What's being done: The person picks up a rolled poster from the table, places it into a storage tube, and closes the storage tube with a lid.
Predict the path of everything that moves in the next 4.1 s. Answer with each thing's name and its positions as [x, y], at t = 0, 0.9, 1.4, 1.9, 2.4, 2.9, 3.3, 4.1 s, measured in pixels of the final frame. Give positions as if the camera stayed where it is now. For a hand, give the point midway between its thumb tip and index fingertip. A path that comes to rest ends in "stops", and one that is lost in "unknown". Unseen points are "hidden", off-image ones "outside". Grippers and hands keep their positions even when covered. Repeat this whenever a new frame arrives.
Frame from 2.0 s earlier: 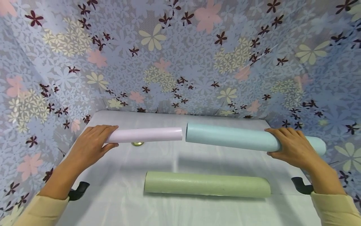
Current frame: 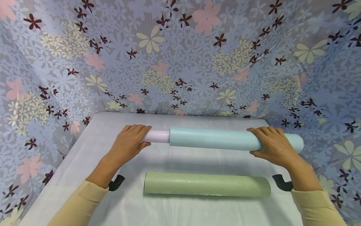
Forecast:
light blue storage tube: [235, 140] [228, 139] [229, 139] [233, 140] [235, 141] [235, 143] [235, 143] [230, 141]
left hand: [156, 136] [167, 137] [166, 137] [149, 135] [143, 137] [145, 138] [148, 138] [162, 139]

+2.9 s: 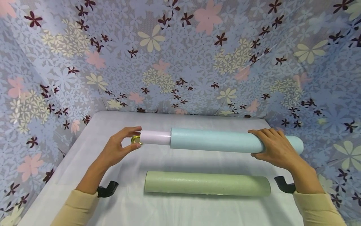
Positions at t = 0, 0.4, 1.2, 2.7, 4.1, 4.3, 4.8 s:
left hand: [146, 137] [149, 137] [163, 138] [160, 134] [147, 137] stops

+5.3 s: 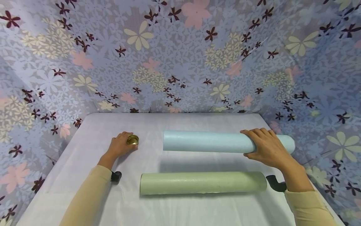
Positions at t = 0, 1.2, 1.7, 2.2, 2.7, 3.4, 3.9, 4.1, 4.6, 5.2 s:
round gold lid: [133, 140] [130, 135] [135, 139] [144, 138] [152, 139] [156, 139] [157, 140] [157, 142] stops
left hand: [140, 139] [140, 133] [144, 135] [151, 137] [158, 138] [163, 139] [162, 139] [161, 140] [161, 141] [162, 142]

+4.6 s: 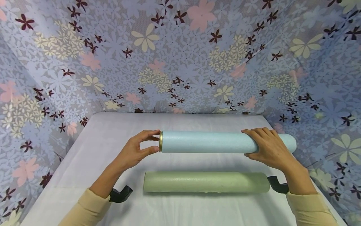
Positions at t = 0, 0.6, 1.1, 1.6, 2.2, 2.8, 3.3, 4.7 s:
light blue storage tube: [228, 143] [228, 144] [229, 143] [228, 141] [222, 140] [215, 140] [208, 142] [203, 150]
left hand: [165, 140] [167, 141] [168, 141] [166, 137] [175, 137] [174, 140] [172, 142] [171, 149]
right hand: [248, 143] [247, 144] [247, 143] [247, 142] [242, 140] [232, 140] [223, 142] [219, 151]

